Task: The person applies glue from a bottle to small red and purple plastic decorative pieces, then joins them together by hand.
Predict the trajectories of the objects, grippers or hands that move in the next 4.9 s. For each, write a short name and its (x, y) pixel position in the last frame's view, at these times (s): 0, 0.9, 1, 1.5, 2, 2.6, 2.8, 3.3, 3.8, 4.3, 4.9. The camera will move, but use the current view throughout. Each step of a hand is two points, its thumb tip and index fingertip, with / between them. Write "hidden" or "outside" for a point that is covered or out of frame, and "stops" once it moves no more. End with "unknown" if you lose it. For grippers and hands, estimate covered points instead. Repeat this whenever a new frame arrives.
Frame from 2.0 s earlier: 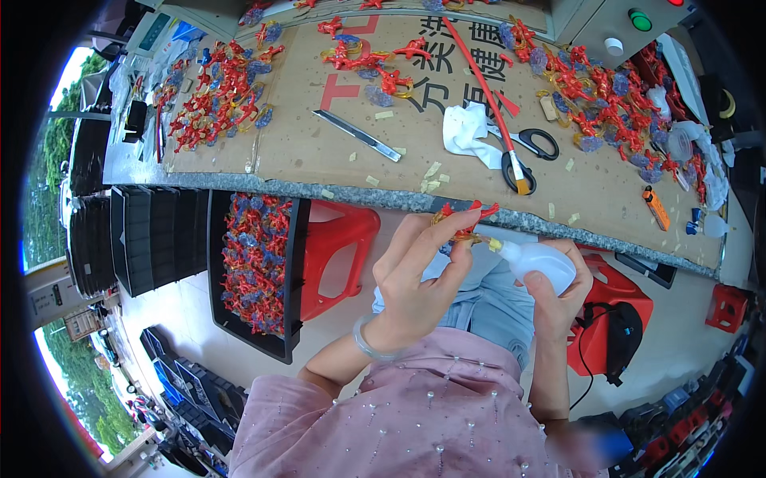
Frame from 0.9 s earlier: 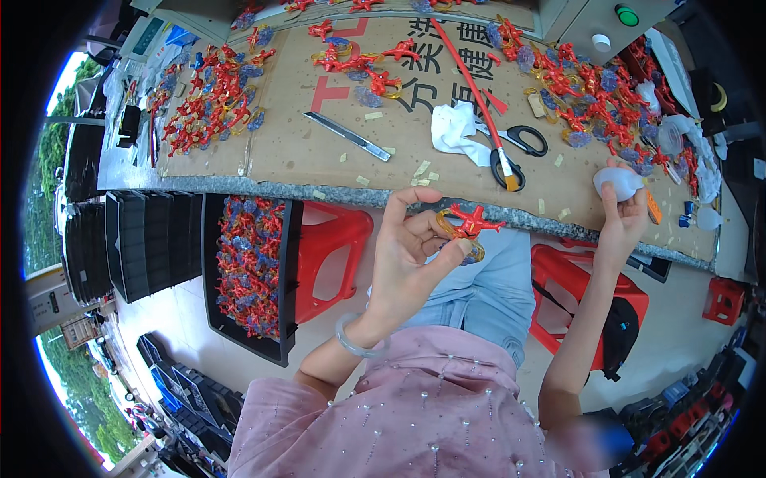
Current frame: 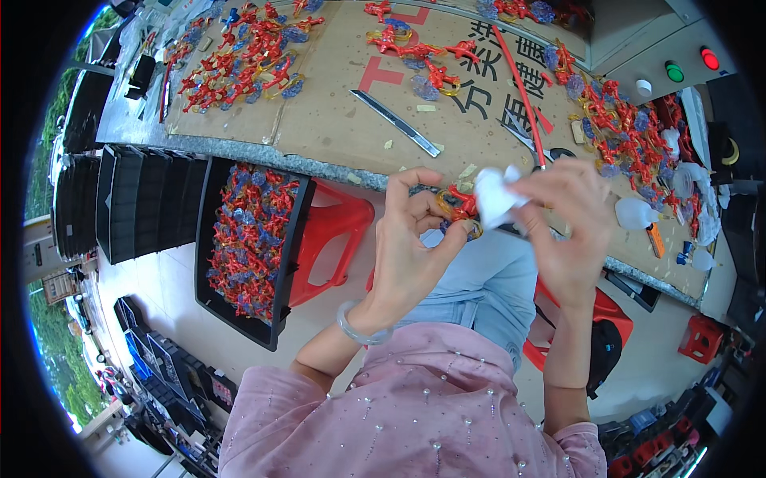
red, yellow and purple plastic figurine: (460, 208) (486, 239) (490, 242) (500, 250) (486, 239) (520, 245) (522, 256) (512, 250) (515, 255) (511, 272) (518, 245)
crumpled white tissue: (497, 195) (496, 123) stops
left hand: (462, 225)/(435, 178) (486, 256)/(468, 196) (490, 260)/(472, 199) (493, 269)/(488, 208) (486, 260)/(479, 199) (518, 269)/(515, 215) (520, 273)/(520, 222) (511, 267)/(510, 223) (506, 258)/(506, 229) (502, 263)/(513, 237) (508, 263)/(505, 213)
right hand: (521, 206)/(517, 186) (501, 241)/(504, 233) (503, 246)/(506, 240) (514, 256)/(516, 247) (505, 261)/(506, 254) (538, 262)/(542, 252) (536, 263)/(537, 256) (526, 256)/(528, 249) (550, 240)/(541, 228) (523, 260)/(518, 253) (554, 253)/(551, 231)

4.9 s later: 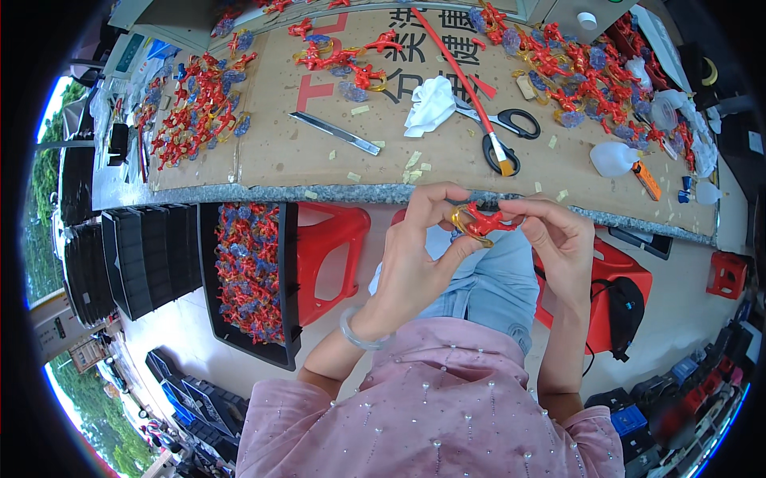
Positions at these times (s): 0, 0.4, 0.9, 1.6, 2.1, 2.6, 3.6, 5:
red, yellow and purple plastic figurine: (479, 223) (478, 227) (486, 249) (476, 220) (460, 220) (431, 222) (224, 333) hidden
left hand: (476, 244)/(457, 194) (477, 245)/(463, 198) (469, 237)/(488, 218) (480, 250)/(447, 196) (464, 248)/(432, 198) (424, 242)/(406, 208) (243, 318)/(231, 326) (283, 67)/(281, 61)
right hand: (519, 224)/(510, 201) (501, 228)/(499, 213) (510, 230)/(503, 221) (511, 223)/(511, 210) (492, 237)/(497, 229) (484, 228)/(487, 221) (475, 203)/(483, 210) (468, 249)/(474, 252)

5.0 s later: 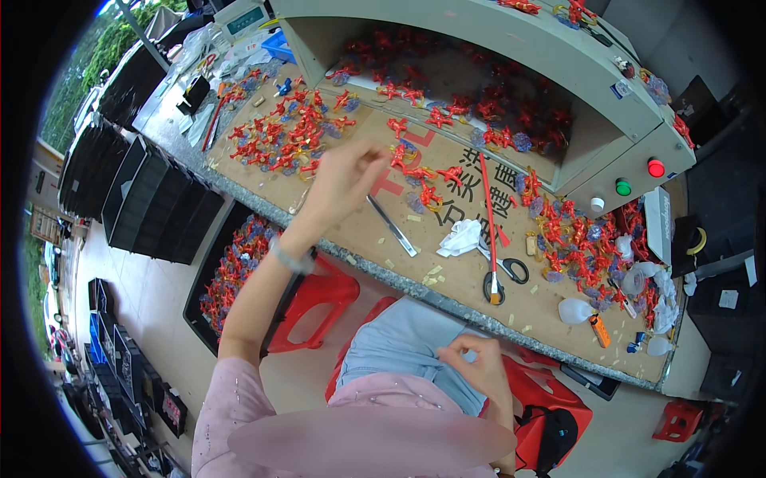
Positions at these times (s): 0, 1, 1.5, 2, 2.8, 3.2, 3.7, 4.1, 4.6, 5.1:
red, yellow and purple plastic figurine: hidden hidden hidden hidden (453, 349) (463, 351) (467, 337) (453, 343) stops
left hand: (382, 162)/(382, 155) (536, 134)/(543, 112) (462, 78)/(462, 62) (442, 65)/(437, 61) (453, 363)/(463, 347) (456, 362)/(464, 339) (464, 350)/(467, 312) (447, 349)/(459, 323) stops
right hand: (446, 347)/(450, 351) (416, 317)/(415, 331) (419, 318)/(416, 330) (421, 330)/(418, 335) (469, 352)/(472, 344) (481, 348)/(479, 345) (472, 353)/(467, 352) (474, 352)/(484, 346) (466, 347)/(476, 341) (464, 345)/(468, 343)

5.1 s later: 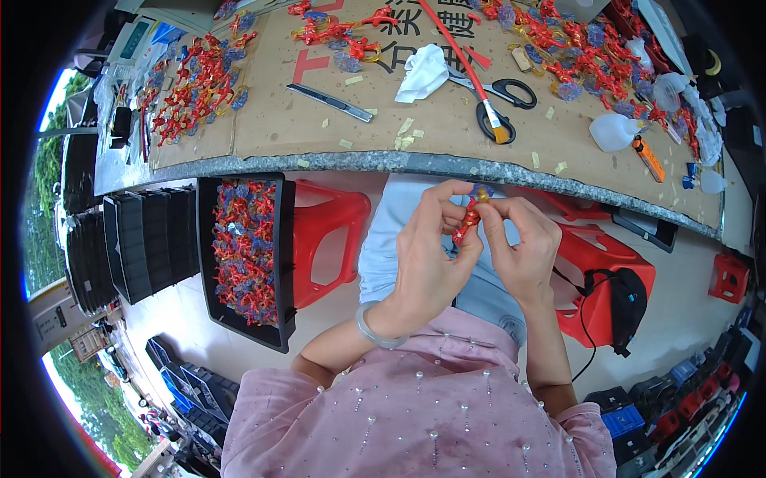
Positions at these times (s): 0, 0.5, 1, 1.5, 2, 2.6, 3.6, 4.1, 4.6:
left hand: (468, 228)/(461, 186) (467, 226)/(456, 192) (473, 227)/(454, 189) (466, 223)/(458, 200) (474, 230)/(462, 229) (485, 231)/(470, 224) (479, 235)/(473, 235) (474, 228)/(473, 231) (459, 215)/(455, 210)
right hand: (482, 212)/(488, 207) (483, 211)/(484, 205) (484, 208)/(489, 211) (481, 217)/(490, 219) (481, 220)/(489, 220) (481, 219)/(490, 218) (483, 216)/(483, 230) (493, 214)/(483, 227) (470, 230)/(478, 218)

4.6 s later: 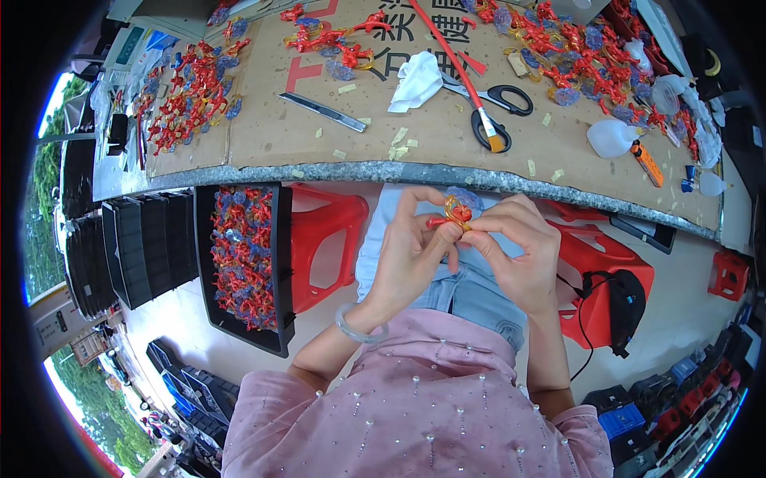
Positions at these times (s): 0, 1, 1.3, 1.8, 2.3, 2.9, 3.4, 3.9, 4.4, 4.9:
red, yellow and purple plastic figurine: (457, 212) (424, 187) (424, 183) (433, 181) (465, 202) (472, 198) stops
black-handled scissors: (485, 103) (487, 103) (501, 107) (558, 159) (510, 262) (506, 264) (500, 270) (504, 268) (509, 269) (512, 268)
left hand: (455, 224)/(452, 219) (412, 195)/(421, 199) (409, 193)/(420, 192) (421, 188)/(430, 185) (450, 212)/(449, 208) (459, 209)/(453, 198) stops
right hand: (466, 240)/(475, 228) (507, 117)/(515, 96) (522, 126)/(541, 116) (545, 205)/(554, 192) (517, 297)/(522, 294) (506, 299)/(510, 300) (500, 304)/(500, 305) (499, 302)/(511, 301) (507, 293)/(516, 300) (505, 294)/(524, 299)

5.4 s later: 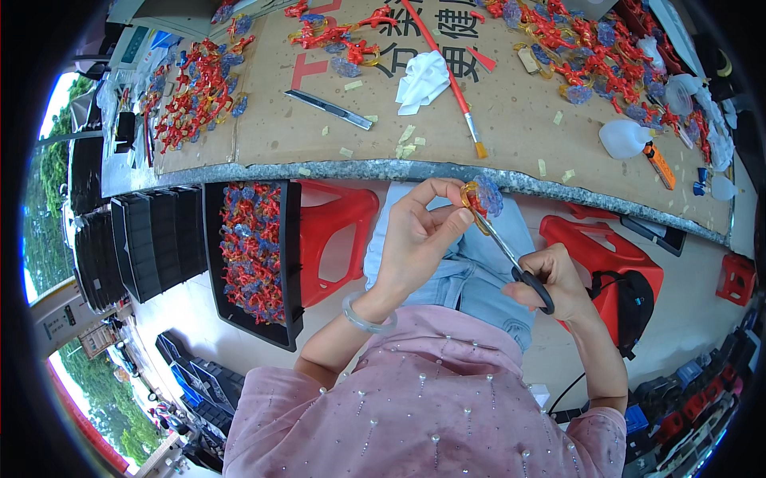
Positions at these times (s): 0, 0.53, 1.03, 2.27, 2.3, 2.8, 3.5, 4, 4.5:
white plastic glue bottle: (624, 139) (624, 139) (624, 139) (621, 147) (618, 153) (586, 241) (569, 237) (577, 245) (614, 140)
red, yellow and purple plastic figurine: (481, 202) (447, 196) (448, 205) (483, 213) (478, 211) stops
black-handled scissors: (518, 268) (567, 196) (527, 95) (535, 98) stops
left hand: (471, 215)/(463, 202) (444, 204)/(441, 188) (445, 205)/(448, 175) (478, 209)/(483, 181) (476, 210)/(481, 181) (470, 215)/(470, 178) (476, 223)/(476, 183) (471, 222)/(479, 183) (469, 221)/(472, 172)
right hand: (503, 292)/(535, 300) (559, 235)/(579, 237) (557, 121)/(562, 116) (616, 145)/(631, 127) (613, 155)/(627, 133) (584, 259)/(577, 224) (550, 246)/(568, 222) (557, 252)/(575, 221) (602, 146)/(621, 123)

